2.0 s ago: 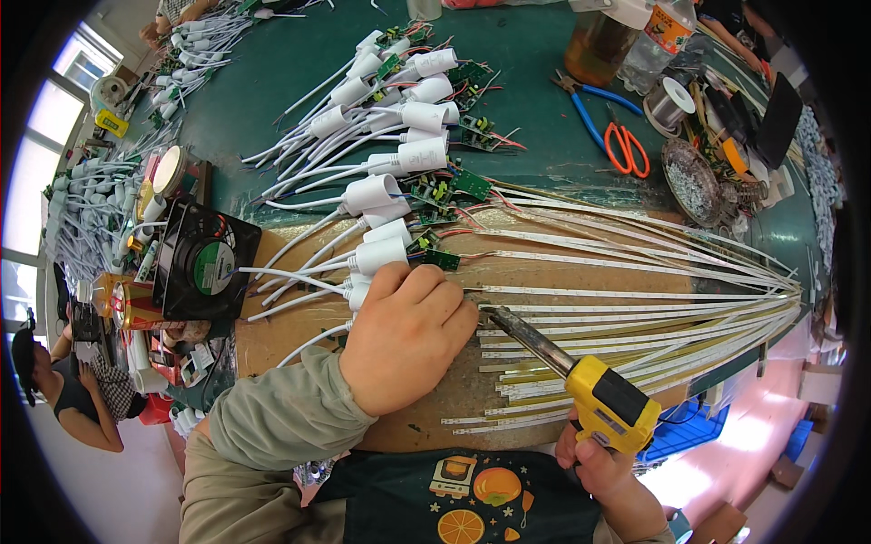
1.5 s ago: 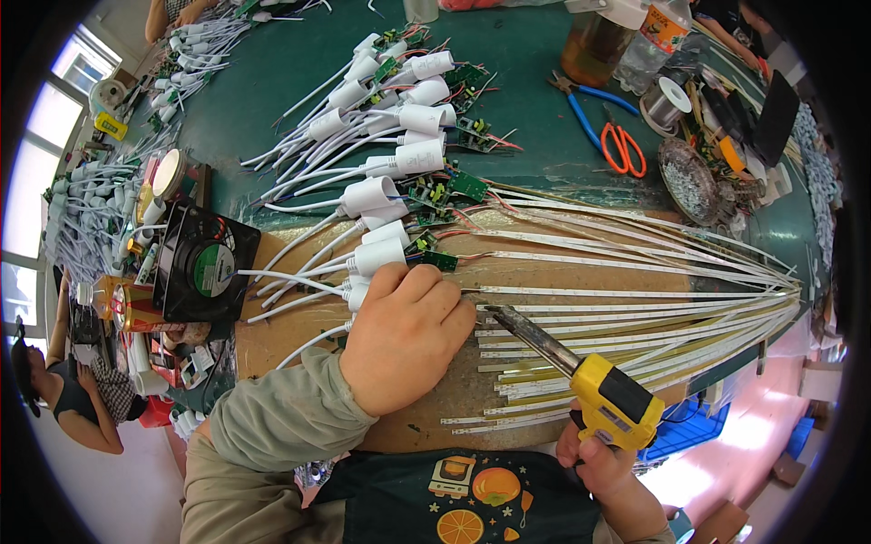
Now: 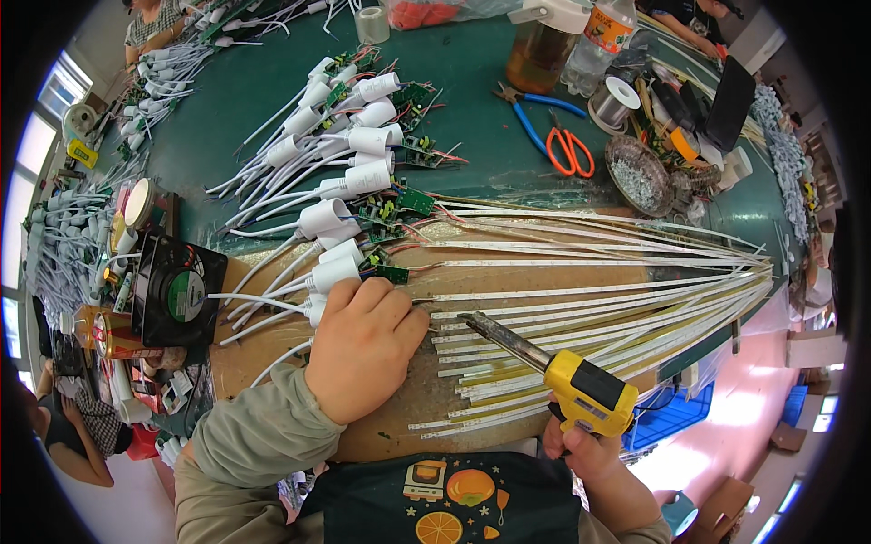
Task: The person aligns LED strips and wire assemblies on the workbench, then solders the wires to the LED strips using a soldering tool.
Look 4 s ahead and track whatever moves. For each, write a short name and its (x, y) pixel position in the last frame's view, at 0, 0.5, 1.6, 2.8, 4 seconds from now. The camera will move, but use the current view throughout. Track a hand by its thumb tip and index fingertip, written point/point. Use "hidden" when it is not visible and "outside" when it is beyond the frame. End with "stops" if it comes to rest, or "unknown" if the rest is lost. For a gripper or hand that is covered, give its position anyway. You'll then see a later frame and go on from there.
yellow soldering gun: (573, 382) (571, 381) (570, 380) (549, 379) (509, 385)
right hand: (566, 438)/(555, 393) (556, 433)/(556, 388) (564, 430)/(555, 391) (540, 435)/(535, 397) (511, 447)/(517, 386)

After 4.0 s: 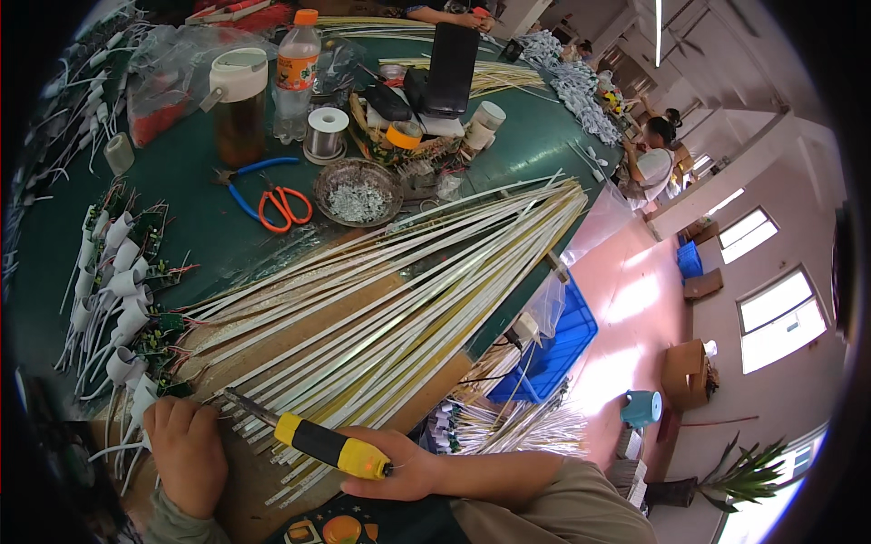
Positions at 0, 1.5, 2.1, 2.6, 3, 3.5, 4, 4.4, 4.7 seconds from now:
yellow soldering gun: (313, 439) (358, 427) (363, 421) stops
right hand: (348, 488)/(324, 436) (371, 486)/(358, 447) (378, 481)/(360, 442) (386, 476)/(374, 444) (386, 476)/(369, 434) (384, 474)/(367, 432) (385, 471)/(366, 431) (381, 474)/(381, 467) (381, 479)/(365, 444)

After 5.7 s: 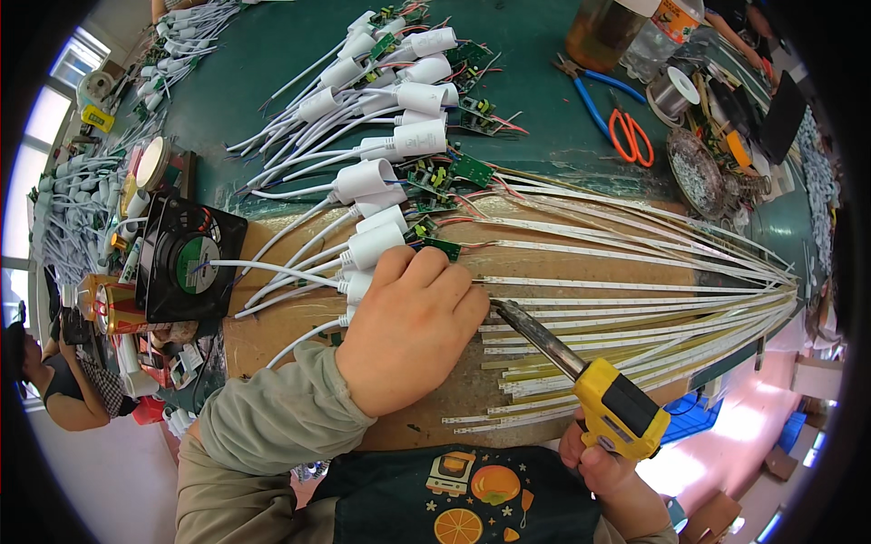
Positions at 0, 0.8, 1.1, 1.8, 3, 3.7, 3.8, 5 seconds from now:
yellow soldering gun: (603, 393) (678, 350) (683, 360) (683, 366) (686, 360) (682, 357) (684, 357) (637, 392)
white lamp socket with cable and circuit board: hidden (351, 320) (354, 322) hidden (375, 298) stops
thin white LED strip: (633, 302) (643, 297) (643, 302) (637, 298) (636, 252) stops
right hand: (578, 460)/(575, 409) (658, 410)/(647, 353) (655, 414)/(648, 354) (651, 421)/(647, 356) (651, 415)/(648, 352) (649, 415)/(646, 352) (649, 414)/(646, 352) (612, 457)/(606, 396)

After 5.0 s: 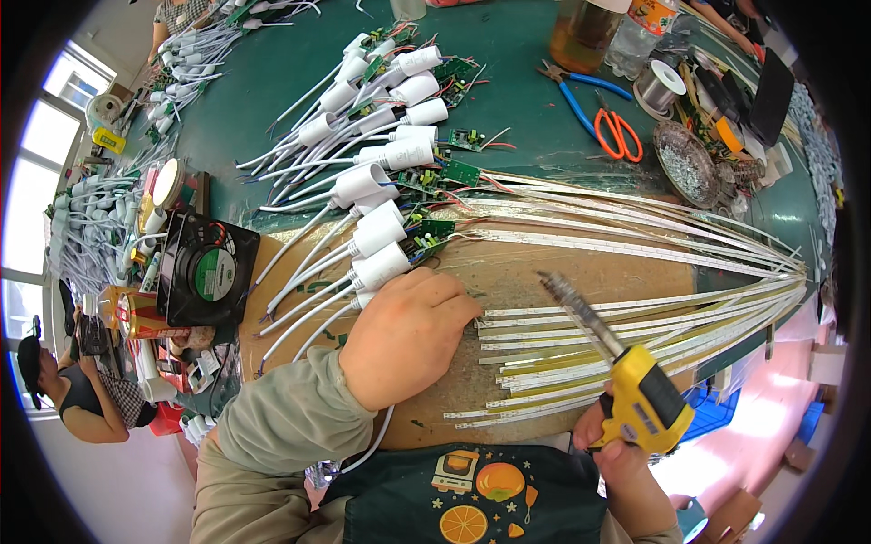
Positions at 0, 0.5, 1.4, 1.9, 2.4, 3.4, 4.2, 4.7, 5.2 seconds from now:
yellow soldering gun: (636, 384) (609, 402) (617, 395) (611, 396) (610, 398) (607, 399) (718, 343) (720, 311) (612, 406)
right hand: (611, 449)/(606, 390) (586, 464)/(585, 425) (595, 451)/(588, 414) (589, 451)/(584, 433) (589, 449)/(585, 447) (578, 457)/(581, 419) (690, 398)/(683, 346) (695, 368)/(689, 318) (587, 469)/(588, 415)

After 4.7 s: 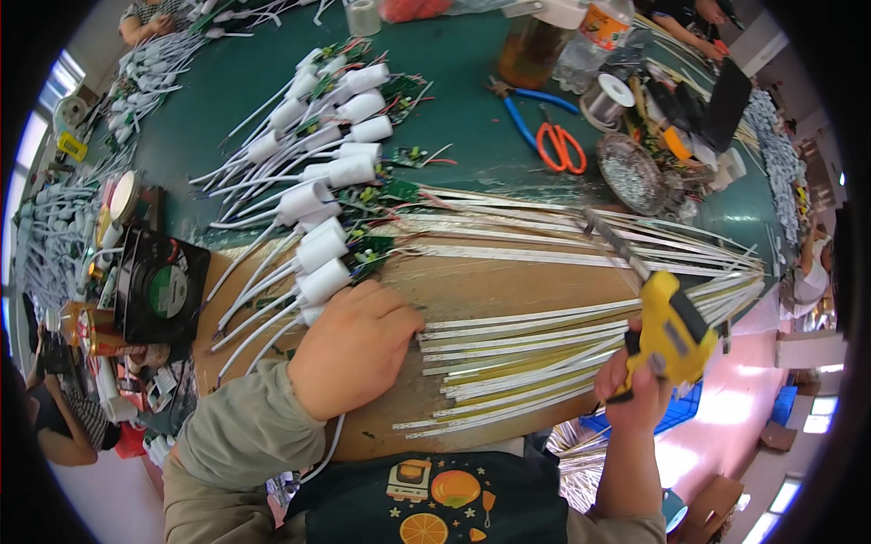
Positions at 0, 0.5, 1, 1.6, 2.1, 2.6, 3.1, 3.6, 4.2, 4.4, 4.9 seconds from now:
yellow soldering gun: (667, 313) (562, 410) (566, 405) (566, 406) (566, 407) (555, 402) (563, 400) (575, 399) stops
right hand: (643, 368)/(635, 321) (544, 471)/(540, 419) (546, 451)/(542, 447) (544, 456)/(542, 412) (545, 450)/(541, 439) (535, 458)/(533, 415) (542, 453)/(536, 427) (560, 453)/(554, 405) (547, 453)/(547, 408) stops

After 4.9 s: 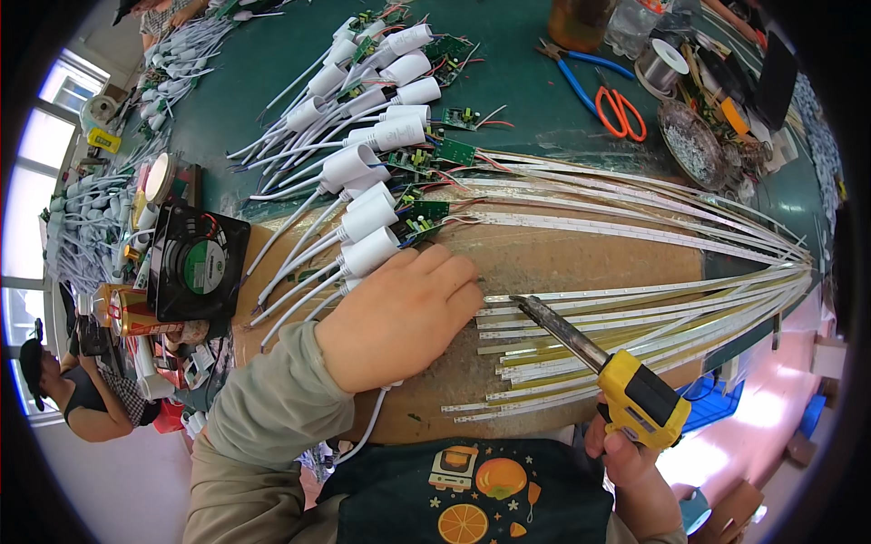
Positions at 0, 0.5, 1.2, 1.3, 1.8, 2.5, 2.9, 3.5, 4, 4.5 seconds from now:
yellow soldering gun: (626, 385) (626, 386) (608, 390) (608, 389) (616, 386) (682, 351) (681, 347) stops
white lamp socket with cable and circuit board: hidden hidden hidden hidden hidden hidden hidden (409, 358) (371, 208) hidden
thin white LED strip: (642, 288) (642, 288) (642, 288) (642, 288) (642, 288) (652, 289) (654, 291) (664, 291) (697, 254) (673, 244)
left hand: (453, 316)/(466, 304) (474, 304)/(475, 293) (475, 303)/(474, 293) (475, 303)/(474, 293) (475, 303)/(474, 293) (478, 301)/(476, 295) (476, 302)/(476, 294) (428, 366)/(424, 319) (396, 203)/(402, 169) (475, 133)/(479, 113)
right hand: (603, 444)/(604, 392) (601, 443)/(603, 391) (586, 449)/(589, 398) (585, 449)/(588, 399) (589, 448)/(590, 393) (652, 407)/(647, 348) (651, 407)/(644, 344) (654, 407)/(647, 343) (660, 400)/(654, 343) (658, 401)/(651, 343)

